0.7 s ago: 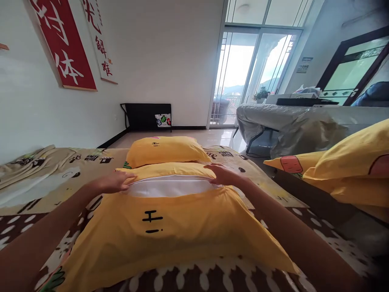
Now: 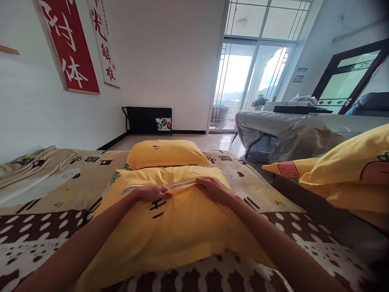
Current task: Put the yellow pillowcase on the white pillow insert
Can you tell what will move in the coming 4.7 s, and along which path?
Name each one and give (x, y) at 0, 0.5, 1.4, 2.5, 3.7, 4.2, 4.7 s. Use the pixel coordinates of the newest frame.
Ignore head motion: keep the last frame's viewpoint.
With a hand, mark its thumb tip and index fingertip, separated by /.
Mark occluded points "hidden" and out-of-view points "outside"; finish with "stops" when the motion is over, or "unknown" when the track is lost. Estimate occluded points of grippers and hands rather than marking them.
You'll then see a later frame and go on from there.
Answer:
yellow pillowcase with rabbit print: (176, 213) (172, 212) (178, 210) (180, 192) (185, 197) (182, 196) (184, 201)
white pillow insert: (177, 186) (167, 188) (181, 182) (175, 181) (167, 180) stops
right hand: (198, 186)/(201, 192) (198, 190)/(200, 197) (225, 191)/(221, 192) (227, 188)/(229, 195) (225, 189)/(227, 195) (216, 190)/(213, 194) (219, 192)/(217, 201)

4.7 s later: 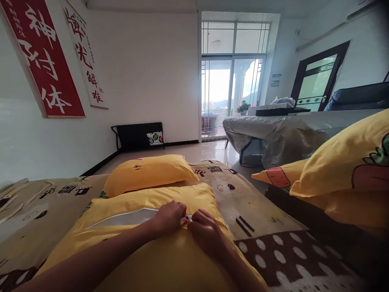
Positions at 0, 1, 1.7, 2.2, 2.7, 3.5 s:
yellow pillowcase with rabbit print: (152, 241) (152, 245) (143, 247) (140, 251) (138, 248) (133, 248)
white pillow insert: (131, 217) (98, 228) hidden hidden hidden hidden
left hand: (183, 219)/(183, 221) (142, 222)/(138, 229) (121, 227)/(115, 232) (79, 236)/(76, 241) (72, 241)/(69, 246) (69, 234)/(76, 234)
right hand: (194, 222)/(194, 235) (184, 229)/(181, 225) (184, 229)/(180, 226) (185, 229)/(180, 225) (186, 229)/(181, 226) (191, 227)/(186, 225)

